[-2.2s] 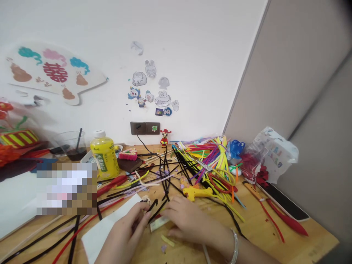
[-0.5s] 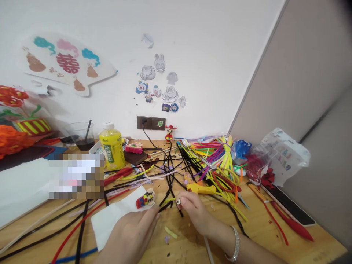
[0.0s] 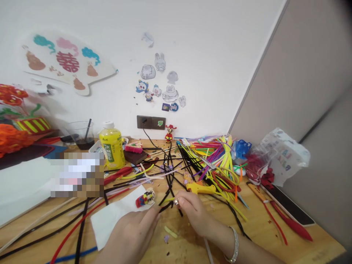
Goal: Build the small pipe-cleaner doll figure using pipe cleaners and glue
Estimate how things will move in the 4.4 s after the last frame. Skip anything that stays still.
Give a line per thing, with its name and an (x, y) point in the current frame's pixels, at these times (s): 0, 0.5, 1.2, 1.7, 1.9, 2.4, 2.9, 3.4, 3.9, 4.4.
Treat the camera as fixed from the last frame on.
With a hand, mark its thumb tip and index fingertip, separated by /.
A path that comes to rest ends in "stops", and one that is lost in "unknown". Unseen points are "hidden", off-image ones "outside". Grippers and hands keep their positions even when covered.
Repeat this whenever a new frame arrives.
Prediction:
white lighter: (177, 202) (174, 205) (176, 203) (175, 209) (170, 215) stops
red-handled scissors: (219, 175) (219, 175) (219, 175) (219, 175) (219, 175) (218, 171) (213, 162) (220, 165) (184, 193) (178, 200)
short black pipe cleaner: (167, 206) (167, 207) (166, 207) (165, 206) (163, 206) (161, 203) (154, 192) (151, 188) (148, 186) (153, 193)
long yellow pipe cleaner: hidden hidden hidden hidden hidden hidden (189, 135) (160, 162) stops
left hand: (155, 219)/(158, 215) (156, 219)/(160, 215) (154, 218)/(159, 213) (154, 217)/(159, 213) (154, 217)/(159, 210) (152, 216)/(156, 208) (147, 203)/(149, 202) (144, 198)/(145, 200) (141, 198)/(144, 198) (146, 203)/(149, 205)
right hand: (179, 199)/(181, 211) (175, 201)/(176, 213) (177, 199)/(178, 211) (171, 214)/(173, 213) (169, 218)/(170, 208) (220, 176)/(221, 172) (214, 165)/(213, 155) (216, 167)/(220, 158) (190, 203)/(182, 185) (180, 217)/(176, 194)

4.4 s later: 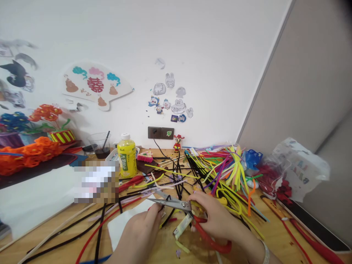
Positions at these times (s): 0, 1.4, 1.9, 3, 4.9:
red-handled scissors: (191, 209) (190, 219) (189, 220) (224, 182) hidden
yellow hot glue gun: (211, 200) (211, 200) (211, 200) (211, 200) (204, 201)
left hand: (159, 212)/(161, 214) (160, 207)/(159, 214) (162, 209)/(159, 217) (165, 205)/(159, 210) (158, 217)/(155, 228)
right hand: (192, 229)/(187, 204) (193, 228)/(186, 209) (192, 229)/(185, 210) (226, 181)/(224, 178) (219, 203)/(208, 195)

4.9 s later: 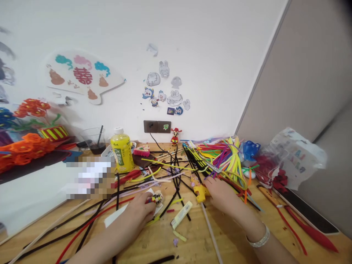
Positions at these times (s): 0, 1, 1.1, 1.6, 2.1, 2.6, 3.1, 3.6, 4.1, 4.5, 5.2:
small pipe-cleaner doll: (155, 199) (162, 200) (162, 200) (166, 205) (171, 205) (172, 205) (173, 205) (172, 204) (171, 203) stops
left hand: (154, 210)/(152, 221) (157, 204)/(157, 212) (158, 203)/(156, 212) (161, 202)/(157, 212) (168, 208)/(166, 216) (168, 209)/(167, 218) (168, 211)/(167, 223) (170, 217)/(168, 227) (169, 213)/(167, 223) (165, 208)/(164, 215) (165, 209)/(165, 217)
right hand: (215, 194)/(205, 186) (195, 194)/(199, 198) (194, 192)/(194, 193) (202, 190)/(195, 184) (180, 208)/(177, 211) (182, 208)/(179, 209) (183, 210)/(181, 211) (182, 205)/(184, 204) (191, 194)/(187, 194) (215, 195)/(206, 187) (210, 194)/(201, 191)

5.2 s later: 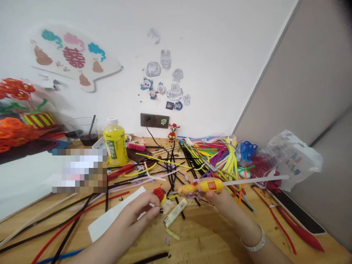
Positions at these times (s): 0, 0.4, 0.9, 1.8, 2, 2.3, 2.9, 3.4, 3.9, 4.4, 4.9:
small pipe-cleaner doll: (163, 199) (163, 200) (164, 201) (164, 200) (164, 200) (166, 204) (166, 205) (166, 205) (168, 210) (171, 215) (169, 213)
yellow hot glue gun: (203, 187) (200, 191) (201, 191) (208, 179) (214, 182) stops
left hand: (159, 207)/(158, 215) (159, 211)/(158, 220) (160, 213)/(158, 223) (160, 210)/(158, 221) (159, 209)/(158, 220) (164, 212)/(162, 225) (165, 212)/(162, 224) (167, 218)/(165, 228) unknown
right hand: (207, 193)/(198, 189) (204, 196)/(199, 194) (203, 195)/(201, 197) (215, 180)/(210, 173) (197, 184)/(195, 183) (175, 210)/(177, 219) (178, 211)/(179, 215) (173, 219)/(171, 223) (189, 193)/(187, 193) (182, 203)/(182, 206) (185, 197)/(186, 199)

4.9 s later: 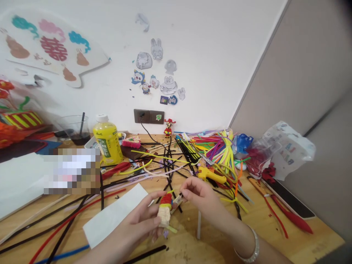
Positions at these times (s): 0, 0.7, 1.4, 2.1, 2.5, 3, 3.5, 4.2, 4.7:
small pipe-cleaner doll: (165, 208) (167, 211) (168, 213) (167, 212) (167, 213) (168, 211) (172, 206) (168, 216) (167, 220)
left hand: (165, 216)/(169, 195) (168, 222)/(170, 198) (167, 223)/(170, 199) (165, 222)/(169, 197) (163, 222)/(169, 197) (163, 217)/(167, 197) (161, 211)/(164, 199) (159, 210)/(160, 217) (159, 214)/(158, 222)
right hand: (180, 192)/(182, 194) (173, 205)/(173, 211) (171, 209)/(169, 212) (172, 208)/(168, 213) (173, 209)/(167, 211) (166, 250)/(164, 191) (173, 218)/(168, 187) (170, 231)/(160, 199) (170, 236)/(157, 203)

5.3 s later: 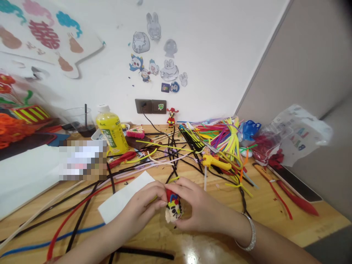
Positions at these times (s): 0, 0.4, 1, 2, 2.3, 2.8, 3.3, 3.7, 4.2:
small pipe-cleaner doll: (173, 206) (175, 200) (175, 198) (173, 203) (175, 198) (168, 188) (170, 192) (169, 190) (170, 185)
left hand: (165, 199)/(164, 208) (163, 199)/(168, 204) (162, 198)/(169, 200) (164, 200)/(167, 203) (166, 199)/(168, 189) (167, 191)/(162, 183) (168, 192)/(163, 185) (166, 189)/(162, 181) (170, 190)/(165, 193)
right hand: (176, 222)/(162, 190) (176, 217)/(164, 184) (177, 213)/(167, 181) (177, 214)/(162, 186) (178, 208)/(164, 183) (173, 204)/(173, 182) (172, 208)/(171, 187) (178, 185)/(177, 191) (175, 182)/(178, 187)

